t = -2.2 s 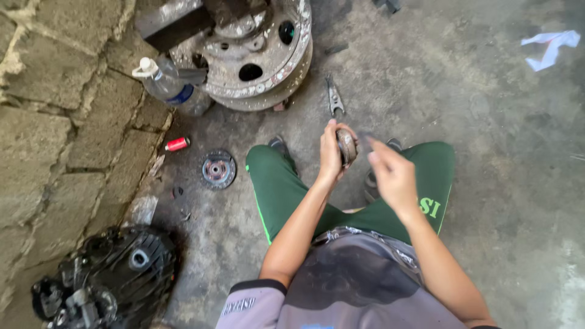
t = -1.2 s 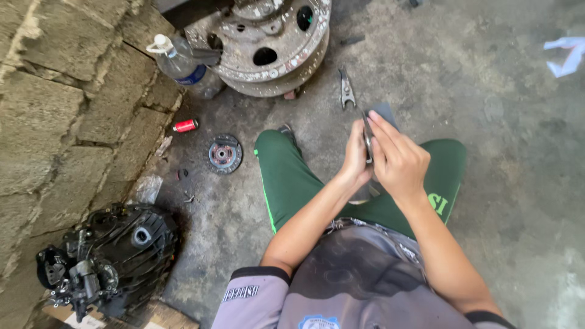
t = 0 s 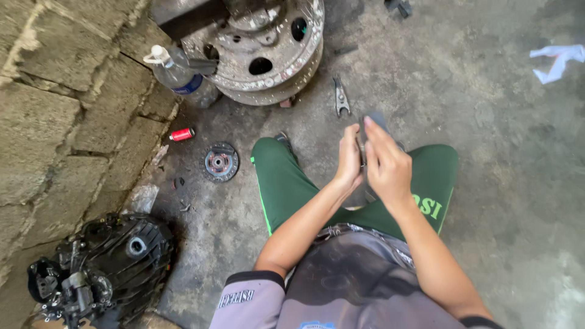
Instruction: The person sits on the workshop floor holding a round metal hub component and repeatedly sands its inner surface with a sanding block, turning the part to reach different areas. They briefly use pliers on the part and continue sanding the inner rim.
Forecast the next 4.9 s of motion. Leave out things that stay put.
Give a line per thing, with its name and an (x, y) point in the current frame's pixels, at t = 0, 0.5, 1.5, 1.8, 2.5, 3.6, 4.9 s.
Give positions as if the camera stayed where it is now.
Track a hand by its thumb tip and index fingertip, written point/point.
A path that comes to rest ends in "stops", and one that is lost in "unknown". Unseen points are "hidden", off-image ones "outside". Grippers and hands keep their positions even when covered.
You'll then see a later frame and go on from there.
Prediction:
round metal bearing hub: (361, 150) (355, 150) (361, 152) (354, 149) (352, 151) (348, 141) (352, 138)
dark gray sandpaper piece: (373, 126) (366, 125) (387, 153) (368, 129) (359, 129) (358, 125) (364, 129)
left hand: (350, 122)/(363, 129) (344, 124)/(354, 130) (354, 127)/(369, 140) (349, 128)/(366, 134) (343, 123)/(354, 128) (345, 117)/(354, 124) (346, 117)/(360, 123)
right hand: (371, 144)/(367, 129) (363, 144)/(360, 129) (382, 174)/(382, 159) (364, 152)/(364, 134) (366, 142)/(365, 127) (366, 142)/(366, 123) (372, 143)/(370, 124)

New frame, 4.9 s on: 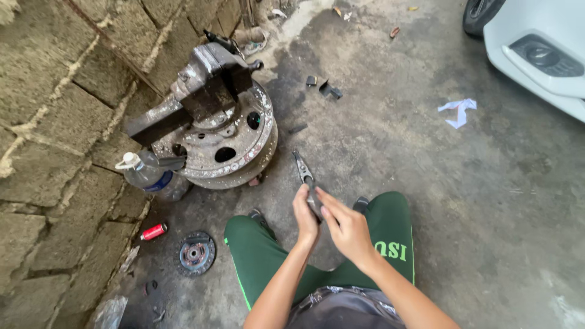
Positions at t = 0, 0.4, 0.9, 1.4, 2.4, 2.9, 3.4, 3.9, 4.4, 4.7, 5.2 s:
round metal bearing hub: (313, 206) (316, 210) (308, 201) (312, 201) (310, 187) (311, 191) (303, 198) (315, 205) (312, 204) (314, 209) (313, 209)
dark gray sandpaper piece: (316, 197) (315, 196) (315, 194) (319, 197) (369, 197) (316, 177) (357, 200) (363, 213) (365, 218) (353, 217) (322, 211)
left hand: (304, 190)/(317, 192) (297, 193)/(307, 187) (289, 186)/(309, 193) (303, 187)/(319, 197) (290, 162)/(317, 176) (293, 172)/(313, 181) (285, 173)/(309, 187) (302, 176)/(324, 196) (298, 183)/(317, 195) (301, 188)/(320, 200) (293, 190)/(318, 192)
right hand: (325, 208)/(320, 193) (324, 206)/(319, 192) (324, 209)/(318, 194) (325, 210)/(319, 195) (373, 199)/(364, 188) (320, 194)/(316, 181) (361, 203)/(359, 194) (373, 212)/(359, 207) (376, 219)/(361, 213) (352, 227)/(351, 217) (319, 230)/(314, 214)

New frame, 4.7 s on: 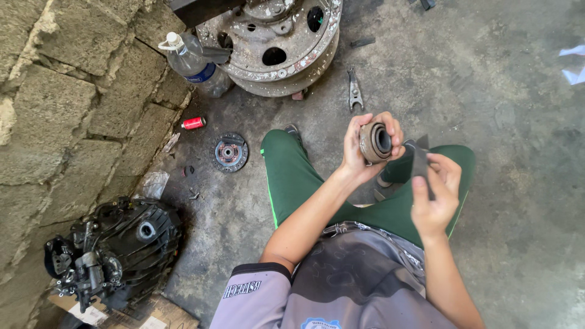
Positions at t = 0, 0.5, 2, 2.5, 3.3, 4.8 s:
round metal bearing hub: (376, 143) (370, 141) (362, 147) (362, 149) (364, 147) (356, 150)
dark gray sandpaper piece: (420, 163) (383, 147) (373, 151) (373, 153) (374, 154) (385, 169)
left hand: (367, 114)/(387, 134) (353, 113)/(381, 122) (359, 127)/(370, 134) (357, 126)/(370, 135) (352, 129)/(366, 132) (353, 132)/(364, 134)
right hand: (416, 175)/(418, 162) (372, 166)/(373, 148) (368, 171)/(362, 153) (373, 175)/(365, 158) (370, 175)/(362, 159) (389, 189)/(385, 178)

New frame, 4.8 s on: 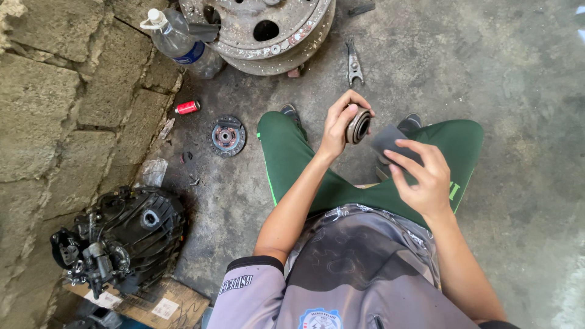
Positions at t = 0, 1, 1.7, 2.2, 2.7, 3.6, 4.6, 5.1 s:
round metal bearing hub: (358, 125) (357, 123) (355, 118) (356, 126) (355, 134) (372, 130) (371, 144) (379, 146)
dark gray sandpaper piece: (390, 144) (381, 132) (420, 107) (413, 133) (404, 144) (438, 131) (381, 130) (408, 109)
left hand: (355, 105)/(367, 107) (359, 110)/(367, 105) (344, 95)/(364, 100) (345, 99)/(370, 109) (346, 106)/(368, 120) (363, 105)/(381, 107) (366, 121)/(383, 121) (370, 124)/(382, 125)
right hand: (394, 166)/(390, 154) (386, 153)/(381, 144) (415, 127)/(414, 118) (411, 151)/(410, 142) (403, 158)/(401, 149) (439, 141)/(433, 128) (375, 154)/(376, 137) (400, 132)/(402, 117)

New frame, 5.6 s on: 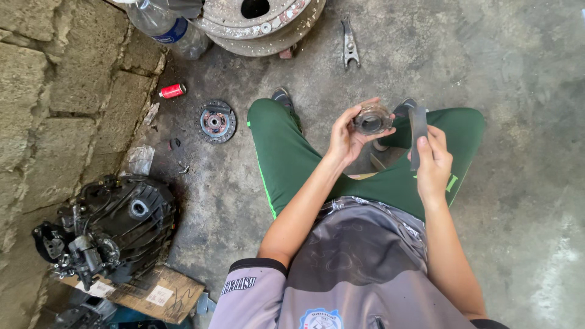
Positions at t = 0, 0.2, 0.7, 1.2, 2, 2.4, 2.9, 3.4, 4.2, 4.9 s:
round metal bearing hub: (371, 121) (368, 122) (372, 119) (370, 121) (361, 128) (362, 127) (367, 134) (368, 136) (365, 131) (354, 125)
dark gray sandpaper piece: (418, 133) (422, 132) (430, 133) (421, 146) (405, 149) (413, 141) (408, 149) (394, 114) (384, 104) (374, 104)
left hand: (356, 105)/(378, 98) (350, 111)/(372, 91) (350, 107)/(375, 94) (348, 102)/(375, 96) (339, 108)/(371, 105) (341, 111)/(370, 103) (348, 116)/(377, 114) (351, 113)/(372, 116) (345, 109)/(367, 110) (340, 108)/(361, 106)
right hand: (422, 138)/(414, 130) (428, 138)/(419, 129) (441, 136)/(425, 122) (428, 149)/(415, 131) (399, 164)/(400, 145) (408, 156)/(409, 141) (409, 154)/(408, 137) (391, 135)/(388, 117) (381, 120)/(377, 103) (372, 118)/(369, 100)

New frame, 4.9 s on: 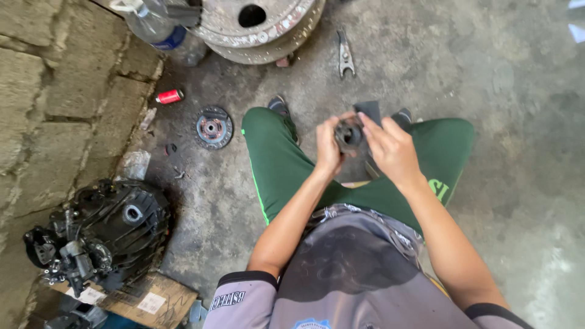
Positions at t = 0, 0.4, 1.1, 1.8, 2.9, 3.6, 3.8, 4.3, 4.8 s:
round metal bearing hub: (348, 134) (343, 128) (351, 127) (354, 123) (351, 123) (350, 121) (350, 121) (351, 120) (359, 127)
dark gray sandpaper piece: (367, 115) (367, 117) (375, 113) (379, 113) (376, 112) (376, 112) (377, 113) (378, 111) (427, 85)
left hand: (334, 118)/(355, 116) (333, 106)/(344, 118) (342, 105)/(355, 117) (343, 105)/(359, 114) (341, 103)/(359, 112) (342, 101)/(357, 110) (343, 103)/(359, 111) (344, 103)/(362, 111) (348, 105)/(363, 115)
right hand: (365, 128)/(362, 111) (366, 127)/(363, 110) (373, 123)/(372, 107) (377, 123)/(376, 107) (376, 120)/(374, 105) (376, 122)/(376, 106) (376, 121)/(374, 105) (379, 119)/(378, 103) (416, 89)/(420, 75)

